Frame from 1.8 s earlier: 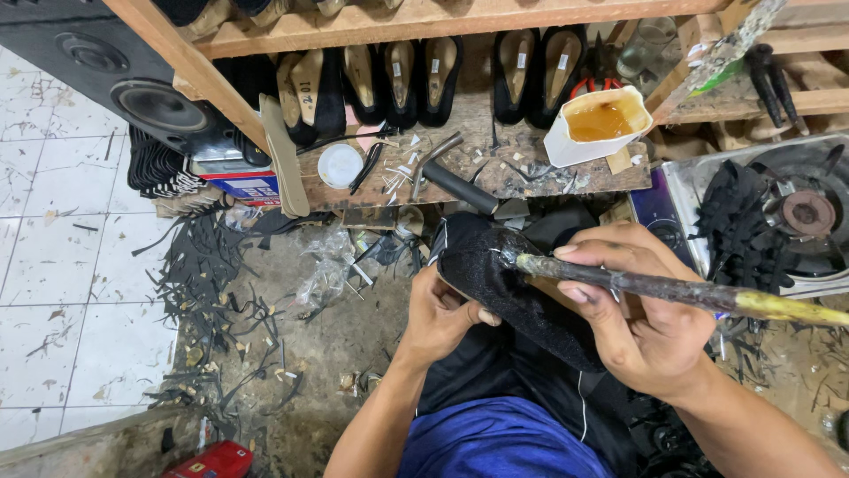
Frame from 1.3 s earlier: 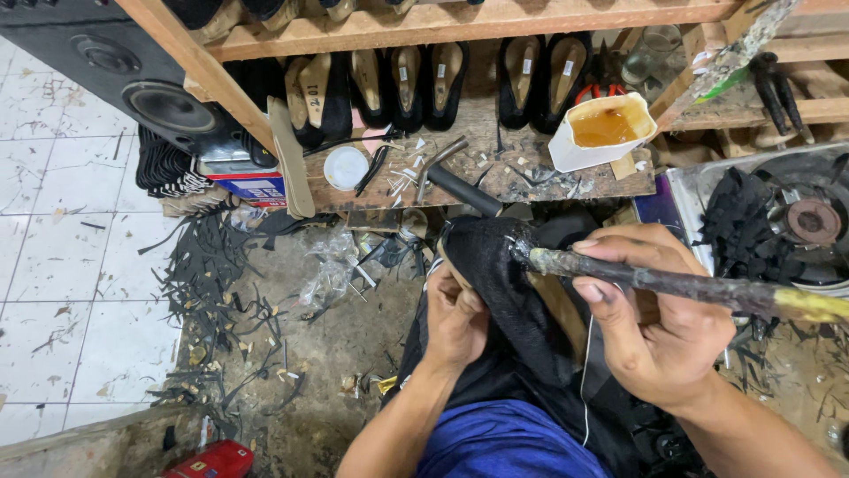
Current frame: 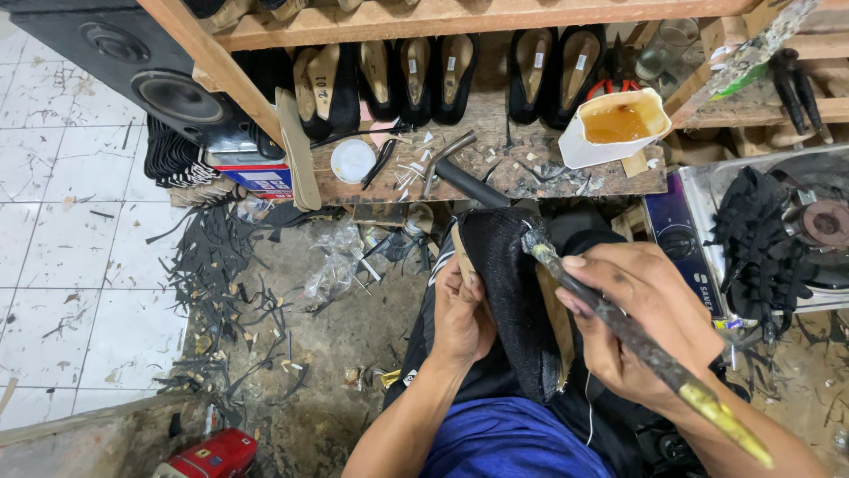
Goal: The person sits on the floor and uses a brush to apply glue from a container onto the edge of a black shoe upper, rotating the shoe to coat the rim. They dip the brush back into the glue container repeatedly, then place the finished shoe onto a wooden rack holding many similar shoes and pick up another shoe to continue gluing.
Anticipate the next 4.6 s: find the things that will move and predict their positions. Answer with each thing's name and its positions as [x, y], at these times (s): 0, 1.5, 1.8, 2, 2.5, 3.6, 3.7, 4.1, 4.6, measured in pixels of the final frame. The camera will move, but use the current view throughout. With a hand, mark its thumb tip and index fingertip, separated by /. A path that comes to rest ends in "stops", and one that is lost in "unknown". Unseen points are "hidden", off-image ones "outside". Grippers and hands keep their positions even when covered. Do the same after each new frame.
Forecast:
black shoe upper on a last: [517, 303] [503, 299] [498, 295] [497, 304] [504, 305] [499, 299] [516, 284] [593, 275] [544, 252]
glue brush with yellow-tipped handle: [642, 343] [728, 289] [656, 288] [637, 285] [654, 326] [753, 279] [715, 250] [684, 240] [823, 256]
left hand: [475, 277]/[493, 246] [453, 260]/[497, 236] [449, 266]/[471, 240] [450, 272]/[487, 242] [456, 266]/[472, 262] [480, 242]/[517, 250] [472, 231]/[524, 235] [510, 278]/[504, 230] [518, 283]/[505, 236]
right hand: [567, 283]/[579, 259] [680, 282]/[703, 252] [602, 268]/[636, 221] [589, 275]/[621, 223] [590, 291]/[602, 268] [708, 260]/[741, 233] [678, 238]/[732, 211] [646, 224]/[644, 208] [797, 251]/[802, 227]

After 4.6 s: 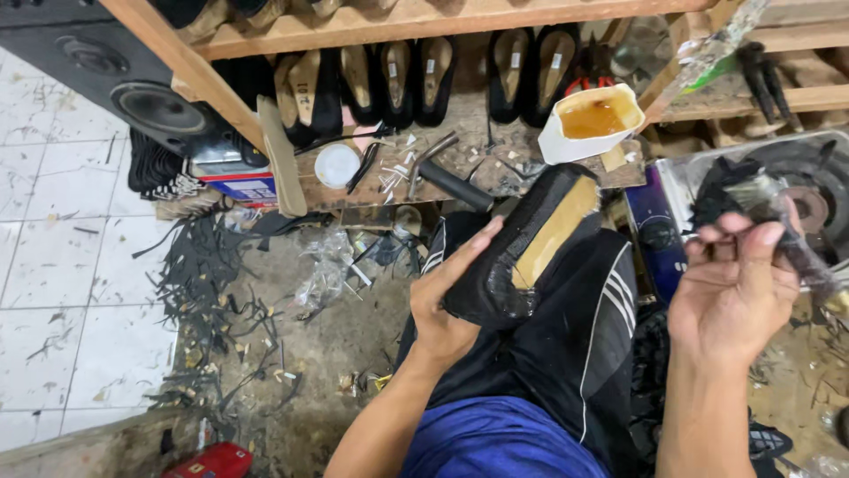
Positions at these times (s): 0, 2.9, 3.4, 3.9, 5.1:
black shoe upper on a last: [525, 246] [775, 251] [749, 251] [737, 252] [571, 216]
glue brush with yellow-tipped handle: [793, 239] outside outside outside [623, 248]
right hand: [769, 235]/[773, 212] [833, 331]/[844, 193] [832, 328]/[838, 197] [800, 324]/[826, 207] [540, 270]/[558, 232]

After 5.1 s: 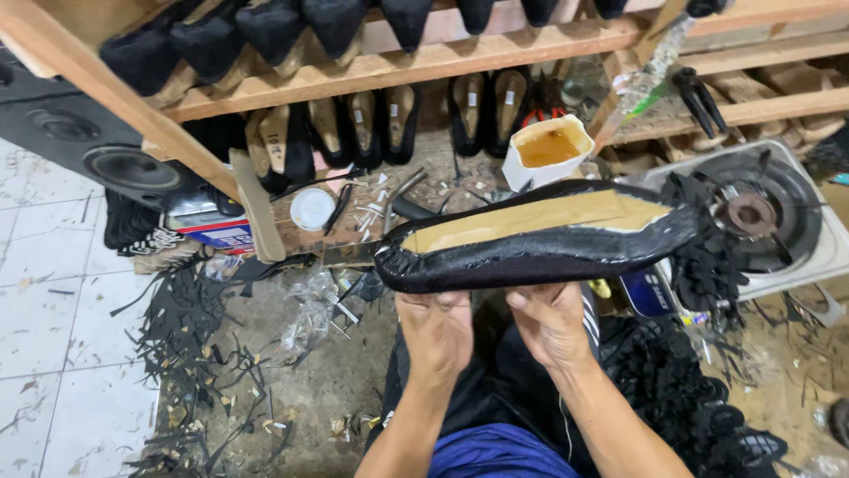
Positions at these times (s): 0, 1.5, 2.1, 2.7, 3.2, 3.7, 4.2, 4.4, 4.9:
black shoe upper on a last: [537, 239] [472, 263] [477, 276] [485, 294] [488, 304] [484, 301] stops
glue brush with yellow-tipped handle: [590, 266] [613, 261] [606, 238] [627, 285] [636, 309] [625, 317] [612, 324] [620, 320] [620, 316]
left hand: [455, 290]/[435, 255] [462, 288]/[454, 255] [469, 298]/[461, 263] [477, 314]/[467, 268] [483, 331]/[467, 272] [485, 327]/[467, 269] [481, 322]/[466, 266] stops
right hand: [515, 293]/[529, 255] [551, 268]/[550, 249] [548, 267]/[541, 251] [551, 305]/[547, 283] [562, 314]/[559, 294] [542, 306]/[547, 283] [550, 298]/[549, 289] [548, 298]/[557, 288] [545, 297]/[546, 282]

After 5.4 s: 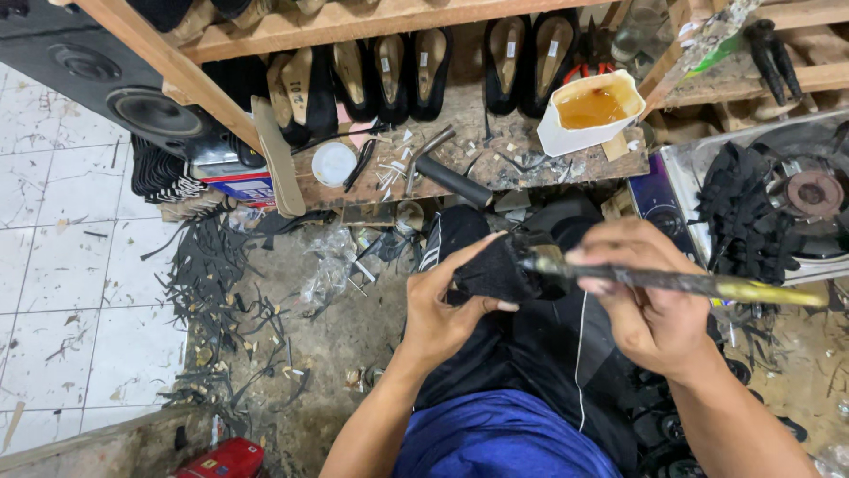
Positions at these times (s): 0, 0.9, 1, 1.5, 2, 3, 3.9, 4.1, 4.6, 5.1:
black shoe upper on a last: [507, 270] [515, 276] [511, 274] [519, 284] [486, 296] [501, 292] [472, 302] [485, 291] [496, 288] [499, 293]
glue brush with yellow-tipped handle: [670, 280] [662, 282] [655, 299] [645, 283] [715, 261] [721, 229] [656, 76] [667, 103] [640, 248] [652, 260]
left hand: [498, 294]/[493, 236] [506, 298]/[495, 245] [503, 297]/[493, 245] [494, 298]/[485, 247] [458, 234]/[501, 243] [457, 218]/[497, 220] [430, 254]/[477, 247] [450, 249]/[461, 218] [466, 253]/[463, 211] [469, 259]/[462, 216]
right hand: [586, 267]/[583, 251] [578, 274]/[579, 260] [573, 285]/[576, 272] [583, 280]/[567, 266] [665, 278]/[651, 261] [655, 221]/[655, 210] [629, 102]/[645, 101] [623, 140]/[626, 130] [570, 227]/[585, 207] [573, 229]/[588, 208]

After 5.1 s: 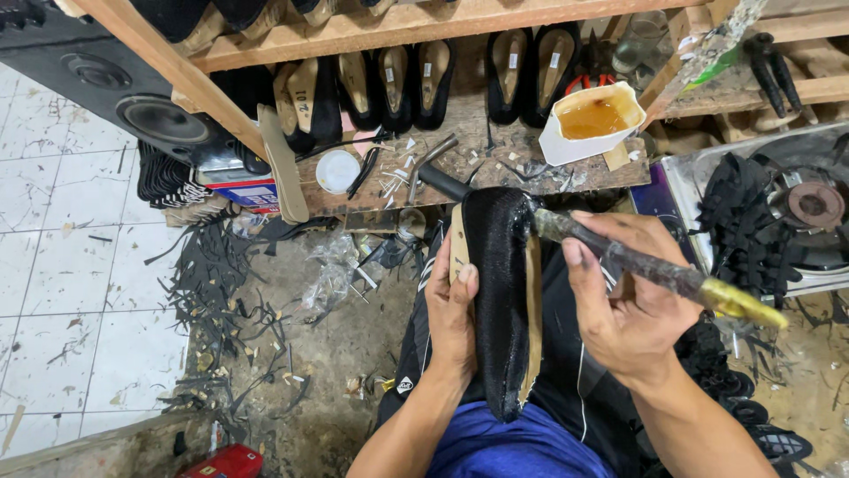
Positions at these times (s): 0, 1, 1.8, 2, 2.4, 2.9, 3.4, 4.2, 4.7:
glue brush with yellow-tipped handle: [653, 270] [625, 308] [593, 329] [580, 327] [581, 335] [584, 340] [579, 355] [666, 264] [678, 262]
left hand: [471, 267]/[464, 224] [470, 269]/[474, 226] [463, 260]/[476, 222] [464, 260]/[479, 223] [460, 255]/[472, 222] [460, 254]/[474, 220] [455, 253]/[469, 215] [460, 279]/[469, 219] [453, 289]/[460, 220]
right hand: [574, 238]/[588, 217] [555, 262]/[566, 237] [543, 282]/[542, 262] [540, 288]/[537, 261] [535, 299]/[532, 269] [534, 307]/[533, 278] [534, 325]/[526, 300] [571, 253]/[582, 235] [580, 260]/[582, 243]

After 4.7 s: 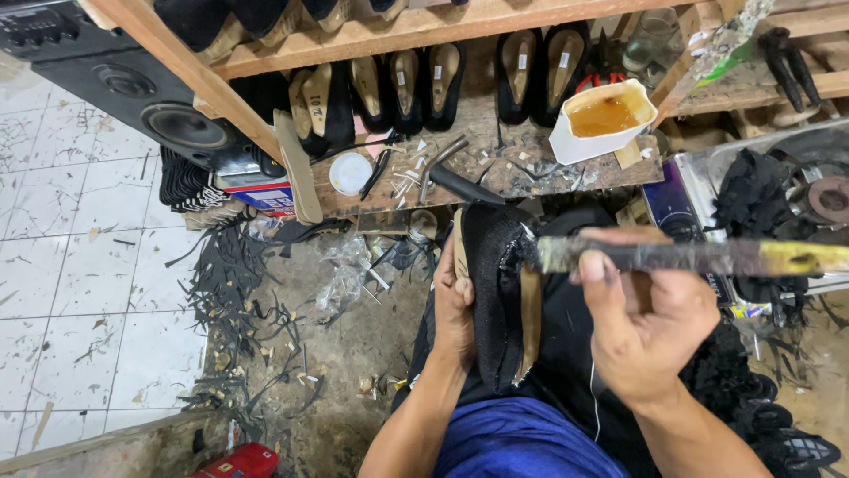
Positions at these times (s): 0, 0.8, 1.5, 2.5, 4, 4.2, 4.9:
black shoe upper on a last: [499, 295] [482, 290] [482, 299] [476, 292] stops
glue brush with yellow-tipped handle: [690, 256] [684, 301] [623, 338] [678, 293] [595, 344] [604, 344] [571, 346]
left hand: [463, 285]/[470, 219] [441, 290]/[462, 217] [432, 288]/[473, 239] [435, 287]/[460, 222] [445, 293]/[458, 221] [445, 291]/[456, 221] [441, 286]/[456, 222]
right hand: [591, 255]/[592, 239] [592, 270]/[600, 252] [547, 310]/[550, 281] [600, 295]/[599, 271] [537, 297]/[545, 274] [536, 299]/[545, 276] [515, 307]/[521, 282]

